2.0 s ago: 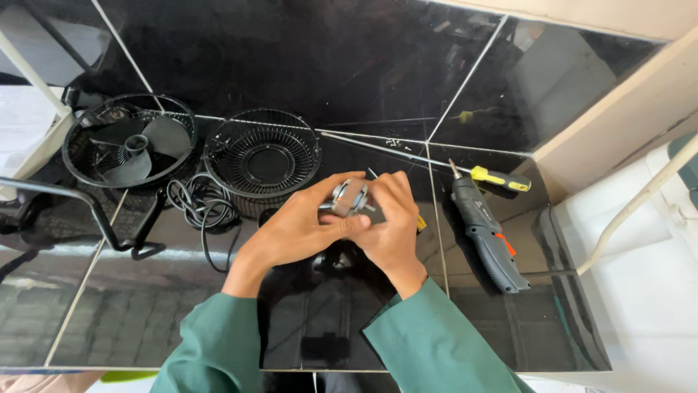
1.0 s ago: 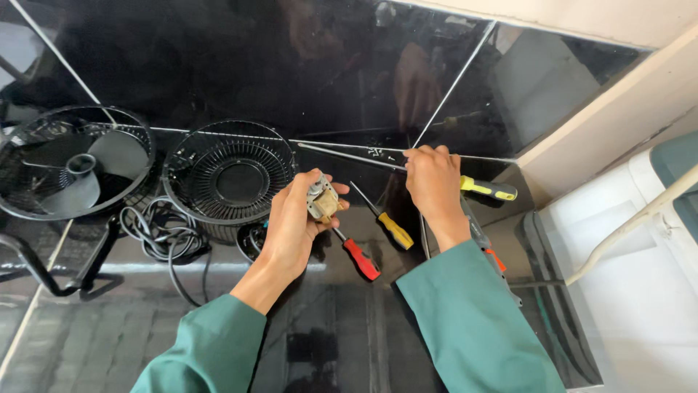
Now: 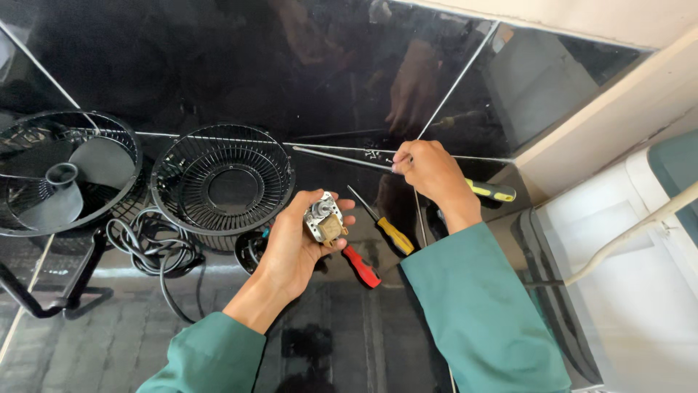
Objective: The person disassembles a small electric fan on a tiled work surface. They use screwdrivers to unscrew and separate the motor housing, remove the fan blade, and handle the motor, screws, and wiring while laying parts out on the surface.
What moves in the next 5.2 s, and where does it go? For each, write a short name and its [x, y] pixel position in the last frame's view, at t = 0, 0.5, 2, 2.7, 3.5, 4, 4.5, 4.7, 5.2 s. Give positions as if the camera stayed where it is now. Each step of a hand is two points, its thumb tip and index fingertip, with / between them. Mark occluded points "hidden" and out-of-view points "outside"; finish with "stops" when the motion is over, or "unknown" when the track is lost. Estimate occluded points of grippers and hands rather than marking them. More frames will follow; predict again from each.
small metal fan motor: [325, 219] [323, 221] [309, 215] [314, 217] [325, 222] [325, 223] [325, 219] [325, 215] [332, 215]
small silver screw: hidden hidden hidden hidden hidden hidden [379, 154] [382, 138] [353, 214]
left hand: [317, 192]/[335, 198] [315, 193]/[334, 198] [332, 213]/[326, 195] [327, 201]/[322, 192] [311, 193]/[333, 193] [312, 195]/[333, 194] [311, 190]/[334, 193] [313, 184]/[333, 192] [320, 181]/[332, 192]
right hand: [402, 165]/[398, 161] [410, 180]/[405, 170] [425, 155]/[420, 144] [396, 153]/[394, 145] [384, 162]/[378, 150] [379, 159]/[375, 152] [381, 156]/[383, 154] [387, 142]/[391, 138] [366, 217]/[363, 206]

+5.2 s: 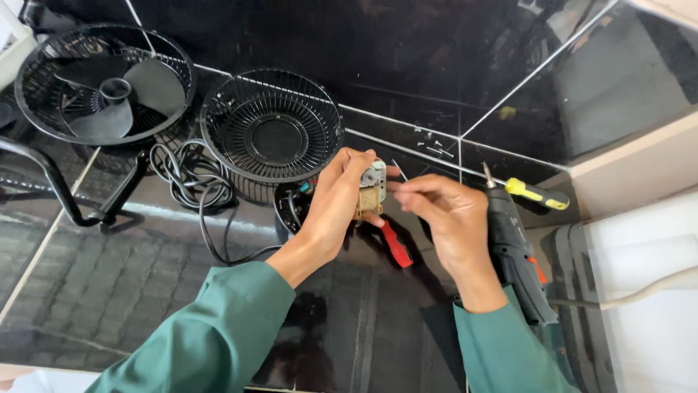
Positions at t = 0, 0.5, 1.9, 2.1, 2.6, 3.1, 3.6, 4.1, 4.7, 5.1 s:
small metal fan motor: [371, 188] [373, 184] [362, 183] [361, 184] [358, 186] [358, 187] [356, 188] stops
small silver screw: [393, 191] [386, 187] hidden hidden [431, 175] stops
left hand: [367, 150]/[375, 165] [370, 156]/[380, 164] [356, 152]/[364, 157] [357, 154]/[365, 159] [351, 157]/[361, 163] [351, 156]/[361, 162] [349, 158]/[361, 163] [346, 162]/[356, 165] stops
right hand: [405, 197]/[404, 185] [395, 196]/[391, 183] [426, 183]/[424, 176] [428, 185]/[426, 177] [460, 165]/[460, 157] [470, 163]/[471, 157] [478, 162]/[480, 155] [459, 140]/[455, 128] [438, 146]/[435, 140] [431, 154]/[434, 152]

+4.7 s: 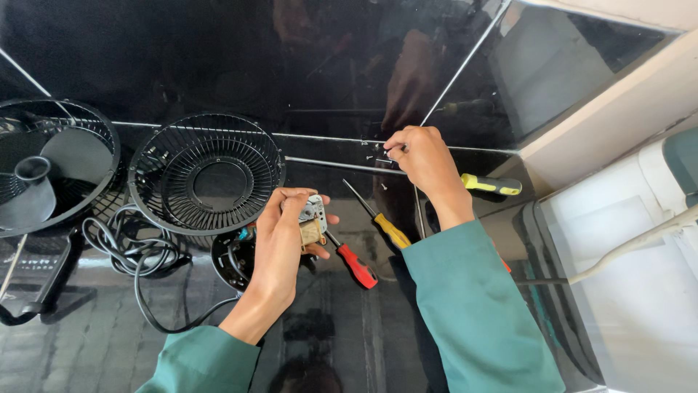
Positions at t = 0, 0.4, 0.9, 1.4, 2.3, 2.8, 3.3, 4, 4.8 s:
small metal fan motor: [312, 221] [312, 217] [318, 210] [324, 211] [331, 213] [328, 203] [343, 204] [331, 214] [342, 208]
round black motor housing with wires: [234, 258] [234, 258] [234, 258] [234, 258] [234, 258] [234, 258] [234, 258] [234, 258] [259, 245]
long silver screw: hidden [385, 160] [341, 210] [337, 210] [337, 210] hidden hidden hidden hidden
left hand: [298, 192]/[312, 196] [299, 190]/[313, 192] [303, 183]/[319, 184] [317, 187]/[329, 188] [325, 188]/[335, 188] [322, 181]/[331, 175] [353, 189]/[347, 175] [231, 225]/[208, 200] [256, 223]/[217, 220]
right hand: [392, 152]/[388, 146] [387, 161]/[389, 158] [353, 214]/[350, 209] [349, 216]/[346, 208] [345, 213]/[344, 207] [343, 208]/[339, 183] [355, 210]/[345, 179] [345, 219]/[338, 186] [354, 219]/[350, 180]

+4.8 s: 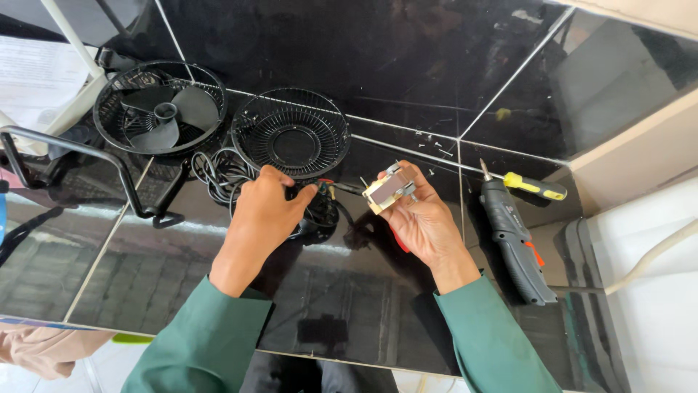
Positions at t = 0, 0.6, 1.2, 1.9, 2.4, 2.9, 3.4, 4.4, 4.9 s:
small metal fan motor: [389, 188] [393, 202] [397, 223] [374, 223] [370, 216] [367, 216] [366, 215] [369, 211] [372, 211]
round black motor housing with wires: [314, 207] [331, 193] [352, 199] [346, 199] [351, 191] [350, 190] [349, 192] [345, 194] [353, 196]
left hand: [315, 188]/[283, 182] [330, 192]/[323, 167] [363, 202]/[348, 174] [352, 201]/[343, 171] [358, 195]/[359, 163] [356, 196]/[361, 165] [354, 196]/[361, 165] [356, 206]/[357, 168] [385, 243]/[365, 158]
right hand: [399, 198]/[401, 164] [408, 198]/[400, 176] [411, 213]/[402, 199] [389, 221]/[397, 215] [389, 210]/[398, 213] [387, 215]/[399, 215] [384, 209]/[410, 206] [378, 210]/[405, 201] [392, 201]/[417, 197]

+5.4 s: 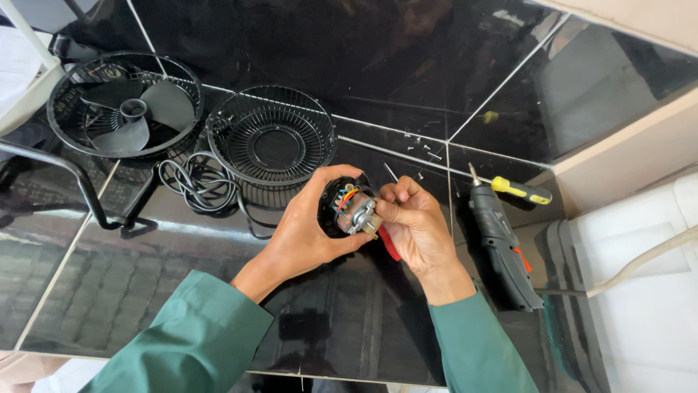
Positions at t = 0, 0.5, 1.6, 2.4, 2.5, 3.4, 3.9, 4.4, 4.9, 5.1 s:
small metal fan motor: [359, 214] [355, 207] [340, 191] [353, 186] [348, 191] [326, 183] [339, 188] stops
round black motor housing with wires: [342, 204] [338, 195] [319, 180] [335, 172] [329, 176] [304, 169] [317, 175] stops
red-handled screwdriver: [388, 243] [388, 243] [388, 243] [388, 243] [388, 243] [397, 215] [470, 141] [403, 129] [380, 118] [375, 120]
left hand: [370, 239]/[355, 173] [367, 229]/[346, 164] [343, 194]/[326, 153] [359, 185]/[334, 147] [353, 193]/[330, 151] [324, 181]/[303, 142] [344, 184]/[320, 149] [342, 180]/[330, 154] stops
right hand: [380, 204]/[405, 200] [375, 195]/[390, 190] [337, 220]/[351, 175] [454, 166]/[452, 155] [429, 184]/[428, 173] [387, 222]/[394, 209] [511, 122]/[491, 123] [446, 93]/[454, 85] [397, 89]/[414, 81] [391, 93]/[409, 85]

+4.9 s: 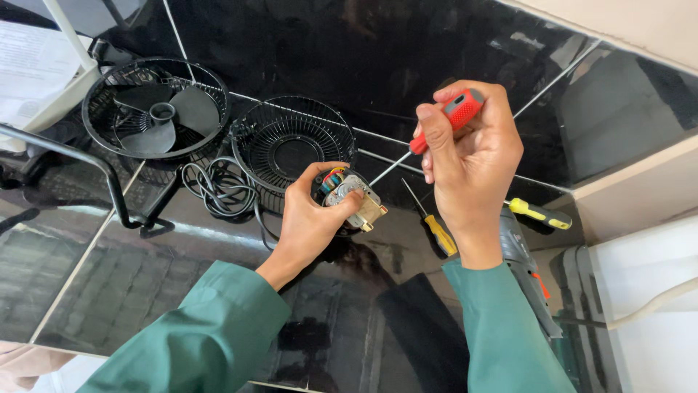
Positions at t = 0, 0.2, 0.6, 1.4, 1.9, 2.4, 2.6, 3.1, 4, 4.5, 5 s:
red-handled screwdriver: [431, 135] [427, 137] [423, 139] [411, 145] [414, 141] [424, 152] [426, 151] [421, 156] [439, 161] [442, 188] [426, 201]
right hand: [424, 106]/[441, 99] [417, 110]/[435, 102] [415, 112]/[434, 109] [401, 120]/[406, 85] [420, 133]/[423, 104] [398, 147]/[411, 109] [412, 150]/[415, 113] [399, 149]/[408, 119] [417, 168]/[414, 127] [421, 188]/[422, 178] [426, 205]/[434, 180]

